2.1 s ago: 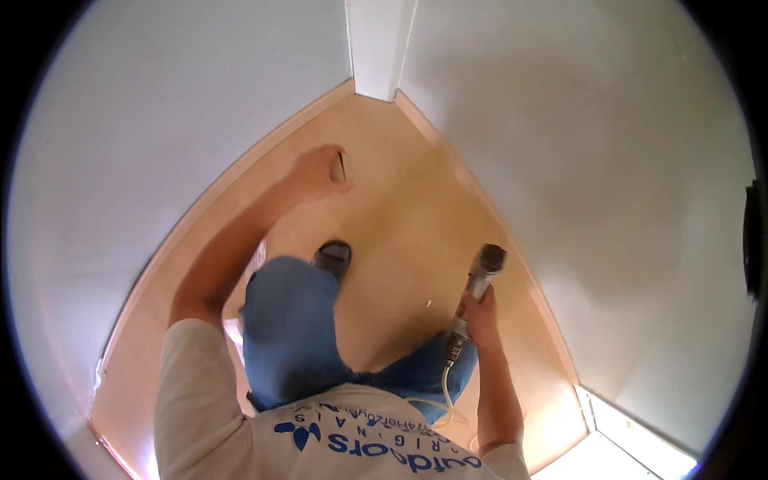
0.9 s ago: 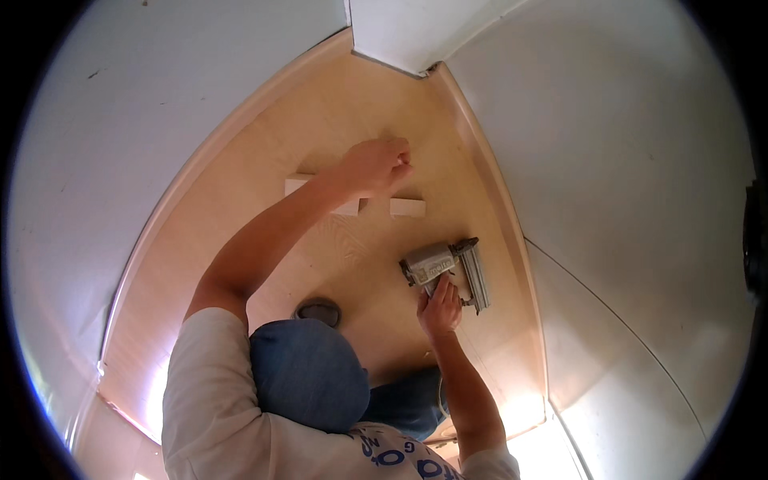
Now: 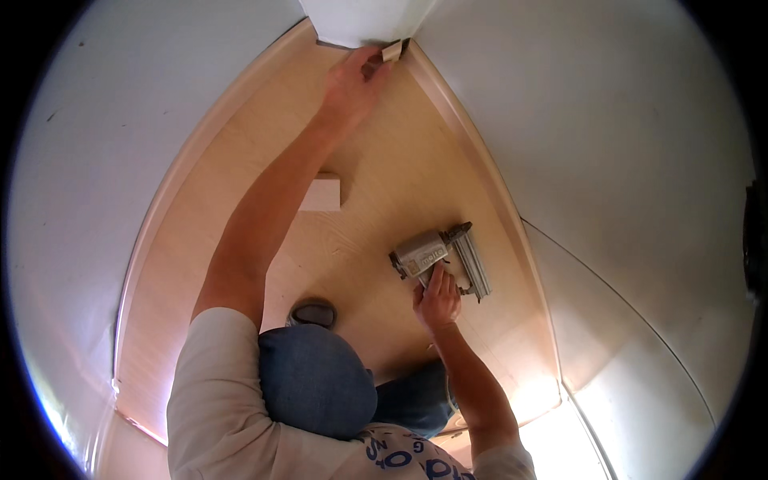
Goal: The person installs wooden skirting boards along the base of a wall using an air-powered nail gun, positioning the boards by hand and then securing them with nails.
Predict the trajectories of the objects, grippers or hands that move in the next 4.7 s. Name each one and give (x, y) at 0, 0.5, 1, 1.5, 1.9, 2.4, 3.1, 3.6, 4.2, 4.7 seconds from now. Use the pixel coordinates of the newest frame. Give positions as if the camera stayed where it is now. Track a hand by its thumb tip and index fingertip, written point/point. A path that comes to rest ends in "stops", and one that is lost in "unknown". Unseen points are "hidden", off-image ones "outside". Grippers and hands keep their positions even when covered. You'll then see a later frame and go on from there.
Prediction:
silver pneumatic nail gun: (440, 256) (438, 256) (438, 257) (435, 258) (441, 253) (383, 101) (360, 95) (384, 171) (374, 119) (374, 121)
left hand: (389, 65)/(376, 53) (388, 61)/(377, 53) (387, 60)/(379, 57) (385, 61)/(375, 58) (392, 60)/(383, 55) (394, 69)/(392, 60) (385, 62)/(378, 56) (384, 65)/(376, 60) (391, 72)/(390, 64) (389, 71)/(388, 66)
right hand: (421, 283)/(442, 259) (421, 282)/(440, 259) (420, 282)/(441, 259) (419, 284)/(439, 259) (422, 282)/(444, 255) (371, 166)/(397, 105) (363, 154)/(387, 109) (423, 182)/(412, 158) (408, 133)/(406, 111) (406, 131)/(400, 109)

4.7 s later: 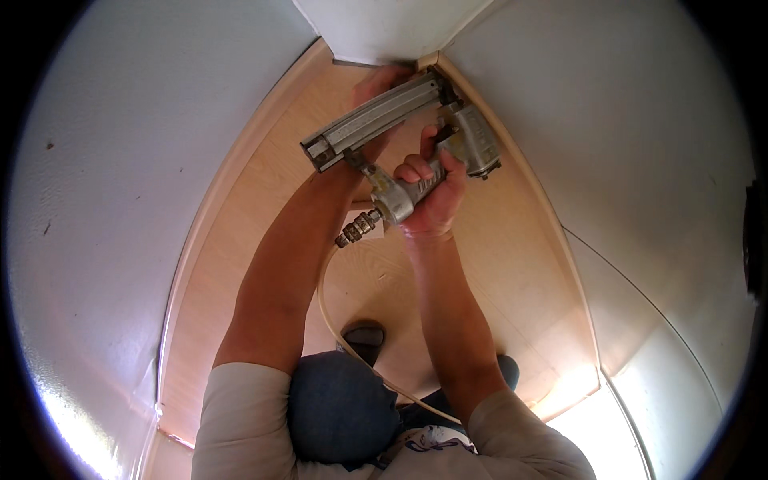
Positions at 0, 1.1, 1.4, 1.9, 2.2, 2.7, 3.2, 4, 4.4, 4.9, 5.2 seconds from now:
silver pneumatic nail gun: (410, 144) (471, 258) (481, 259) (477, 255) (478, 255) (477, 256) (478, 254) stops
small wooden skirting piece: (427, 61) (404, 60) (403, 57) (404, 66) stops
longer wooden skirting piece: (366, 223) (366, 223) (366, 223) (366, 223) (366, 223) (366, 223) (366, 223) (366, 223) (334, 201) (347, 100) (351, 85)
left hand: (418, 86)/(414, 79) (403, 77)/(392, 69) (399, 74)/(386, 66) (398, 75)/(390, 72) (400, 72)/(389, 66) (400, 70)/(388, 67) (403, 68)/(390, 62) (366, 138)/(351, 104) (316, 198)/(320, 173) (347, 110)/(351, 86) (359, 111)/(374, 91)
right hand: (446, 153)/(436, 128) (487, 270)/(481, 249) (490, 267)/(484, 264) (485, 258)/(484, 261) (486, 255)/(486, 256) (485, 256)/(485, 257) (487, 252)/(487, 254) (487, 250)/(489, 251) stops

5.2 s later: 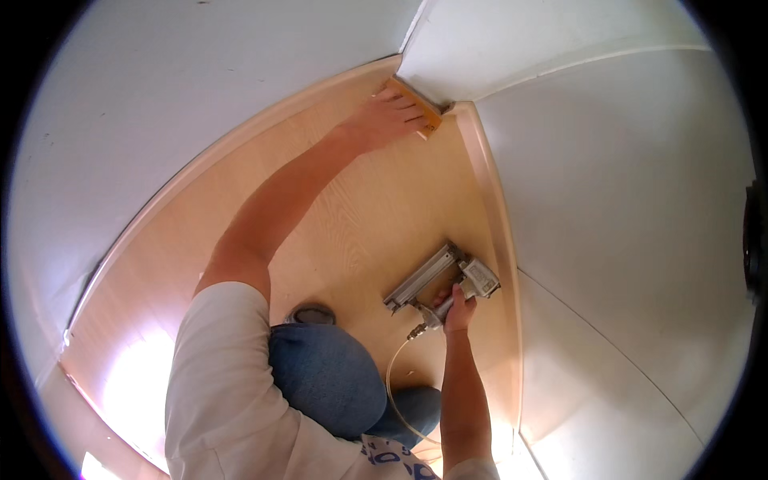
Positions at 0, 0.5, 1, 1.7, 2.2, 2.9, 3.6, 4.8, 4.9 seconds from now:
longer wooden skirting piece: (413, 106) (427, 93) (421, 91) (418, 89) (412, 86) (404, 81) (403, 78) (411, 88) (410, 87)
left hand: (402, 129)/(420, 119) (414, 96)/(414, 86) (408, 72)/(408, 88) (415, 75)/(409, 85) (417, 81)/(418, 92) (421, 80)/(408, 84) (417, 78)/(404, 87) (413, 79)/(395, 81) (411, 78)/(390, 78)

